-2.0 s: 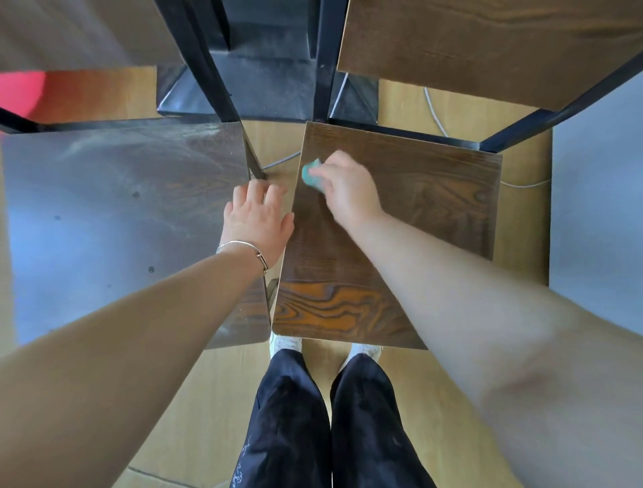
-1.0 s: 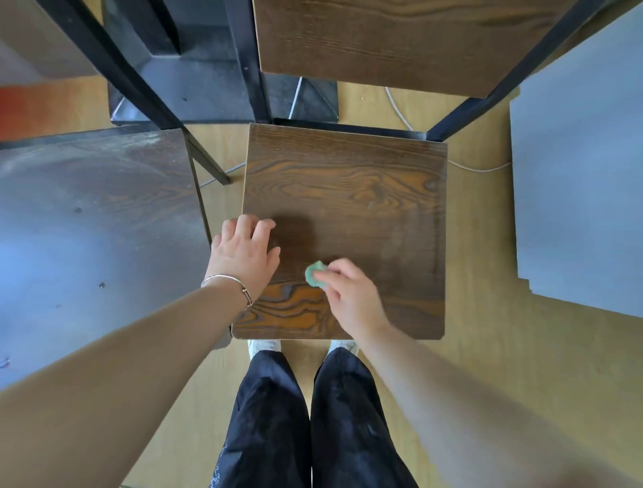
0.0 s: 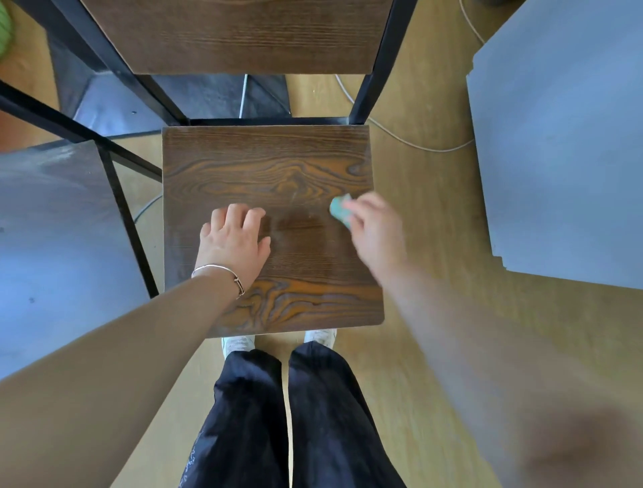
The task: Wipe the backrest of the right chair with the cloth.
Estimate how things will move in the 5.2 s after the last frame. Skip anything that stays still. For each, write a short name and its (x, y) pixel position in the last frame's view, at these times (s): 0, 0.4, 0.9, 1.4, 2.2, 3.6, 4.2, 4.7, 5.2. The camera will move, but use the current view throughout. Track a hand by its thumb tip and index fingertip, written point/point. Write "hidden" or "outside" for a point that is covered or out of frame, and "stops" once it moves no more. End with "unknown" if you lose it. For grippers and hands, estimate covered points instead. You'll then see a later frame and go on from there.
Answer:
green and white striped cloth: (341, 209) (336, 276) (332, 173) (326, 271) (290, 314) (304, 305) (178, 300) (205, 388) (130, 341)
left hand: (266, 238)/(257, 213) (272, 223)/(261, 197) (260, 233)/(251, 208) (242, 257)/(235, 232) (248, 264)/(244, 237) (156, 290)/(155, 262) (88, 311)/(86, 280) (82, 343)/(75, 313) (59, 359)/(46, 329)
right hand: (352, 218)/(345, 209) (347, 287)/(341, 279) (337, 179)/(333, 166) (337, 283)/(328, 270) (305, 324)/(293, 312) (305, 315)/(306, 305) (186, 312)/(182, 302) (215, 393)/(209, 385) (139, 348)/(135, 335)

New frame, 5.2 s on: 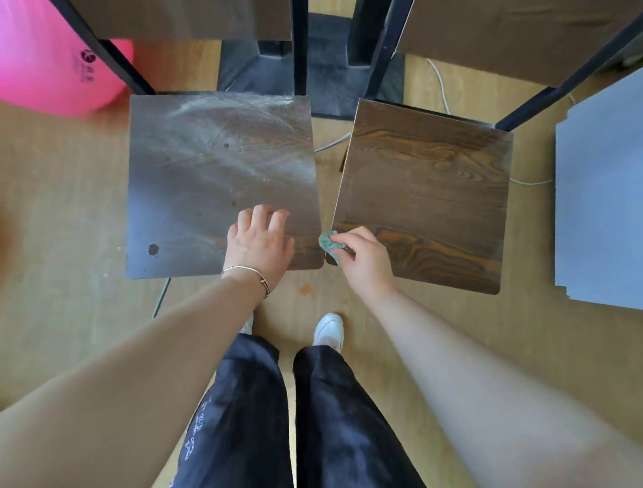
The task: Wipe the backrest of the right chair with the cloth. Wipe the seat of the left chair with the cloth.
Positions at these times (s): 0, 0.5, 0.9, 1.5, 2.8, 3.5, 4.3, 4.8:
green and white striped cloth: (330, 244) (236, 194) (170, 176) (185, 167) (208, 194) (220, 209) (226, 212) (196, 160)
left hand: (288, 239)/(280, 216) (198, 213)/(189, 188) (164, 186)/(158, 173) (150, 173)/(153, 178) (157, 173)/(161, 175) (186, 232)/(188, 220) (198, 233)/(204, 229) (145, 127)/(153, 124)
right hand: (337, 250)/(334, 240) (254, 198)/(242, 175) (188, 165)/(180, 162) (220, 155)/(212, 157) (259, 186)/(250, 185) (252, 234)/(262, 235) (259, 222)/(257, 224) (260, 122)/(256, 126)

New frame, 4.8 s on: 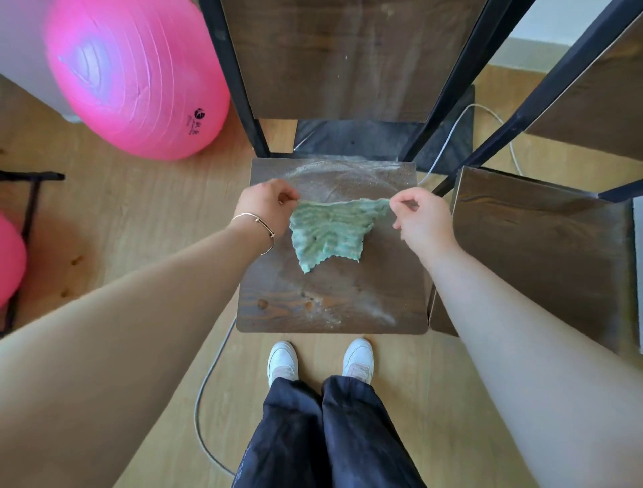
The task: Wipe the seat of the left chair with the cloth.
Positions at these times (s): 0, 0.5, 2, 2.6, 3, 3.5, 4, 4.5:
green and white striped cloth: (332, 230) (334, 228) (333, 268) (331, 268) (307, 273) (276, 211) (257, 166) (254, 258)
left hand: (290, 199)/(295, 196) (295, 248)/(300, 245) (291, 278)/(295, 273) (285, 269)/(278, 244) (268, 278)/(260, 252) (244, 250)/(235, 227) (230, 219)/(223, 197) (217, 264)/(210, 243)
right hand: (399, 199)/(393, 202) (401, 240)/(397, 242) (377, 275)/(378, 274) (363, 249)/(365, 249) (319, 271)/(311, 260) (282, 215)/(279, 208) (264, 165)/(258, 159) (261, 265)/(253, 261)

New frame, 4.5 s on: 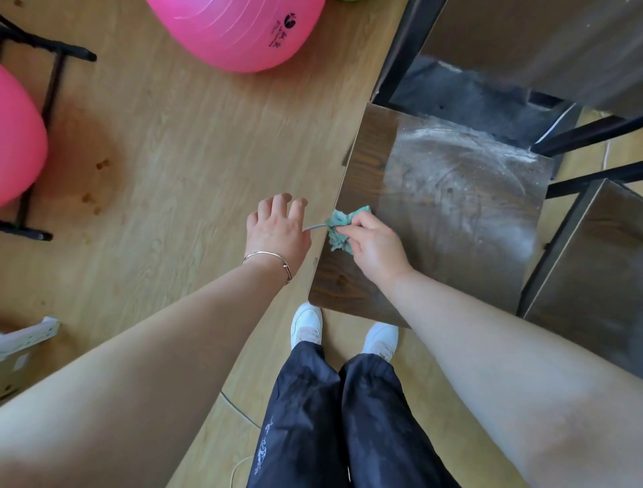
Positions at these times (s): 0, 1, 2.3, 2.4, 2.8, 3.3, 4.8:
green and white striped cloth: (344, 228) (410, 108) (353, 316) (350, 302) (367, 109) (352, 151) (413, 192)
left hand: (306, 228)/(300, 199) (342, 192)/(336, 174) (315, 266)/(313, 247) (311, 260)/(310, 241) (299, 207)/(297, 189) (300, 217)/(299, 197) (378, 207)/(374, 188)
right hand: (350, 239)/(341, 231) (422, 113)/(412, 103) (355, 326)/(353, 325) (356, 312)/(348, 304) (373, 102)/(380, 117) (357, 156)/(355, 148) (420, 199)/(409, 191)

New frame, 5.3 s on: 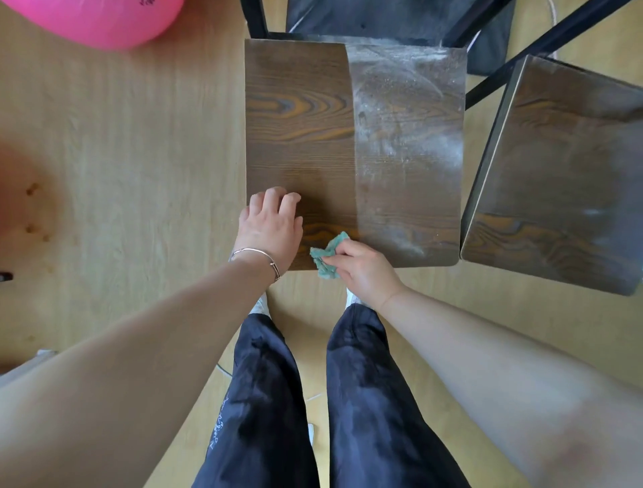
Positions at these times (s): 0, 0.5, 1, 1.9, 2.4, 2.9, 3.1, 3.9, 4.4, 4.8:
green and white striped cloth: (329, 256) (336, 50) (354, 109) (359, 236) (360, 44) (387, 179) (380, 241) (385, 39) (422, 130) (405, 238)
left hand: (296, 217)/(292, 197) (307, 149)/(300, 129) (308, 155)/(301, 136) (323, 199)/(316, 181) (343, 137)/(336, 117) (345, 177)/(337, 157) (349, 202)/(343, 183) (373, 151)/(366, 131) (370, 164)/(364, 142) (370, 211)/(364, 189)
right hand: (329, 262)/(338, 267) (342, 51)/(337, 45) (360, 114)/(355, 115) (370, 244)/(360, 237) (376, 39)/(362, 38) (399, 187)/(390, 183) (394, 254)/(383, 245) (396, 36)/(384, 39) (430, 137)/(422, 132) (416, 254)/(407, 242)

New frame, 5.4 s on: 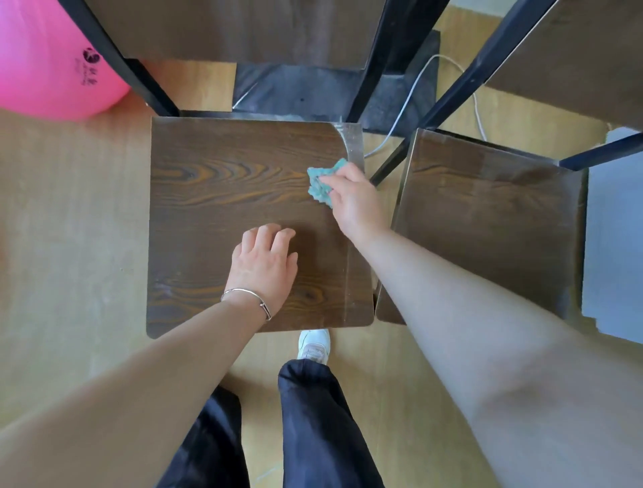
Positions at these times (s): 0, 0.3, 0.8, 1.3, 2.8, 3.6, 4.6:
green and white striped cloth: (323, 183) (312, 123) (347, 133) (352, 238) (331, 313) (260, 301) (181, 251)
left hand: (289, 254)/(286, 234) (286, 226)/(281, 208) (297, 224)/(293, 206) (295, 253)/(293, 235) (294, 275)/(292, 253) (173, 268)/(173, 242) (102, 264)/(104, 241)
right hand: (332, 194)/(322, 185) (314, 121)/(322, 134) (356, 138)/(348, 132) (351, 242)/(366, 247) (334, 320)/(337, 316) (266, 305)/(267, 305) (186, 261)/(189, 253)

